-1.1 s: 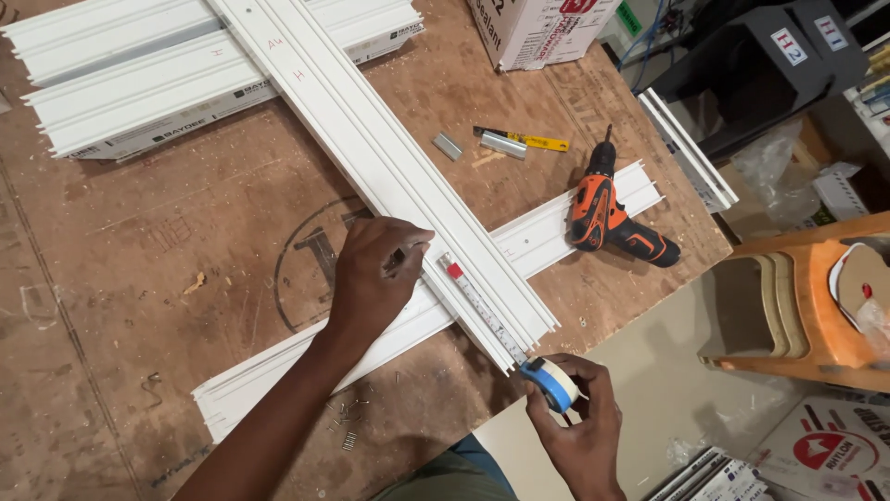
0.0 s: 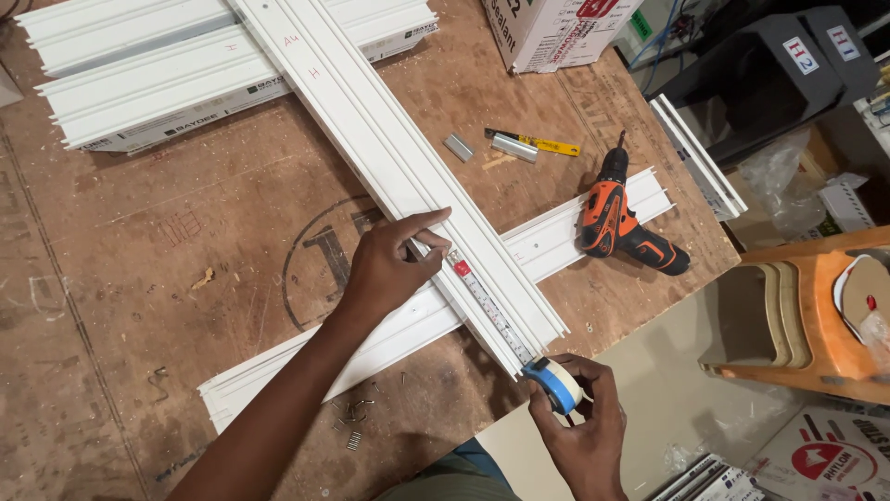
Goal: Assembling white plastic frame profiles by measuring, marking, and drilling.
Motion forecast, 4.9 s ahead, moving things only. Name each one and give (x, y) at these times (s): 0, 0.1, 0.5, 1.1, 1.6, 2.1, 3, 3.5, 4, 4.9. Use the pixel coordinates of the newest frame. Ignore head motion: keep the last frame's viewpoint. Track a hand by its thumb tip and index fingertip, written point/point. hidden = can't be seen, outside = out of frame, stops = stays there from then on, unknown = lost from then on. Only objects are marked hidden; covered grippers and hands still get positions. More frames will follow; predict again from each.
blue tape measure: (556, 384) (565, 386) (597, 290) (548, 275) stops
orange and black cordless drill: (612, 221) (612, 221) (612, 221) (612, 221) (608, 216) (621, 230) (522, 209) (511, 204) (510, 198) (492, 201)
left hand: (443, 254)/(446, 211) (443, 255)/(448, 212) (447, 260)/(453, 212) (448, 256)/(453, 210) (448, 258)/(453, 209) (450, 261)/(451, 208) (450, 256)/(450, 202) (423, 217)/(434, 174) (526, 192)/(561, 138) (507, 204)/(540, 145)
right hand: (535, 387)/(567, 370) (544, 386)/(576, 368) (592, 278)/(611, 265) (565, 261)/(586, 248) (617, 250)/(620, 175) (590, 266)/(585, 194) (515, 264)/(487, 202) (507, 262)/(465, 212) (500, 259)/(506, 221) (498, 259)/(505, 228)

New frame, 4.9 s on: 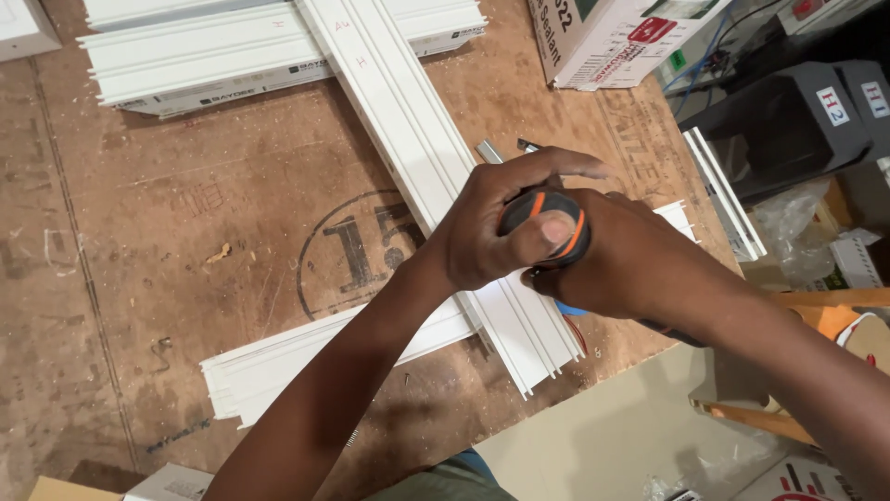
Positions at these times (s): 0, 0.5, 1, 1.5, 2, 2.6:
orange and black cordless drill: (547, 230) (551, 226) (562, 233) (579, 269) (575, 270) (584, 231)
left hand: (560, 234)/(593, 177) (567, 228)/(596, 178) (555, 241)/(558, 160) (386, 397)/(384, 382) (378, 396)/(380, 382) (455, 233)/(463, 206)
right hand: (532, 284)/(541, 253) (529, 280)/(539, 245) (541, 282)/(543, 244) (564, 323)/(531, 274) (563, 318)/(528, 273) (550, 282)/(539, 216)

